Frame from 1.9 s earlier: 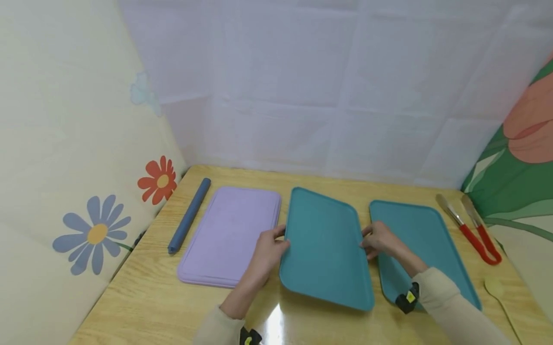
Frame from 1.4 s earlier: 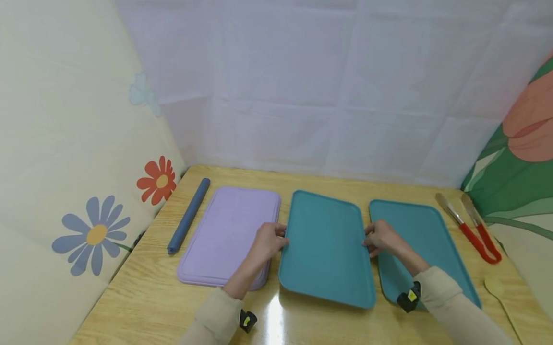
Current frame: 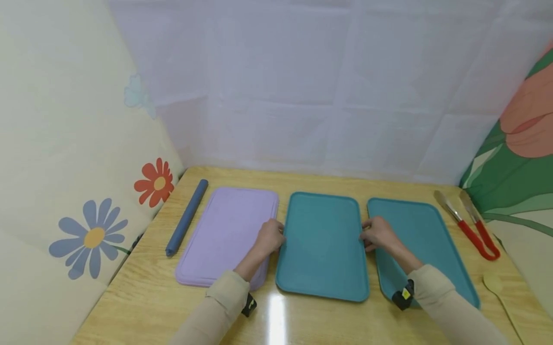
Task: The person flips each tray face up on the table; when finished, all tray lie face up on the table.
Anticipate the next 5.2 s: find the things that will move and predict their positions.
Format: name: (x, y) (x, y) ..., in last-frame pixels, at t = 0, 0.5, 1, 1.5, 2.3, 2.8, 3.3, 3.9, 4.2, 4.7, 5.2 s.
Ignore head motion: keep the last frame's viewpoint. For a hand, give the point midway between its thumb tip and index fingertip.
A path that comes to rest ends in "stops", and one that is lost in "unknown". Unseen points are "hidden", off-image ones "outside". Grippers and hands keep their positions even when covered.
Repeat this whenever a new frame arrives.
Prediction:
left hand: (265, 236) (263, 236) (263, 229) (227, 222) (197, 221) (192, 227) stops
right hand: (342, 230) (341, 229) (334, 216) (291, 219) (250, 224) (246, 226) (245, 231) (245, 224) (249, 221) stops

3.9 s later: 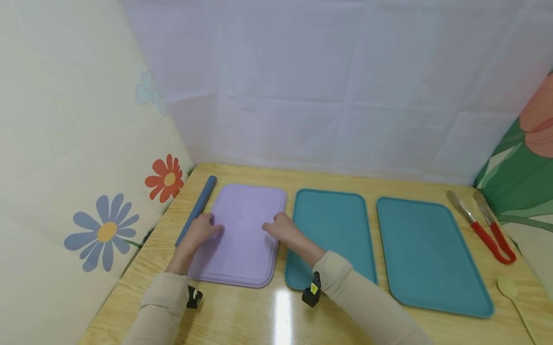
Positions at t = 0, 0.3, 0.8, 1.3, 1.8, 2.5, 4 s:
lavender tray: (239, 234) (239, 234) (239, 230) (239, 231) (238, 230) (242, 228) (244, 221)
left hand: (200, 220) (200, 220) (201, 220) (200, 220) (194, 229) (195, 241) (215, 267)
right hand: (253, 221) (257, 218) (257, 217) (257, 216) (256, 214) (257, 212) (254, 200)

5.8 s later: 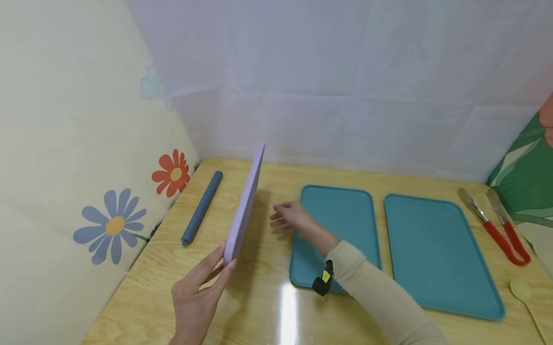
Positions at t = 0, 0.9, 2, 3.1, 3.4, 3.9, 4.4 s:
lavender tray: (245, 207) (237, 216) (235, 217) (233, 225) (233, 228) (237, 228) (241, 229)
left hand: (214, 252) (193, 244) (184, 230) (183, 210) (185, 215) (182, 214) (190, 218)
right hand: (257, 207) (244, 228) (251, 237) (259, 235) (258, 235) (261, 234) (264, 228)

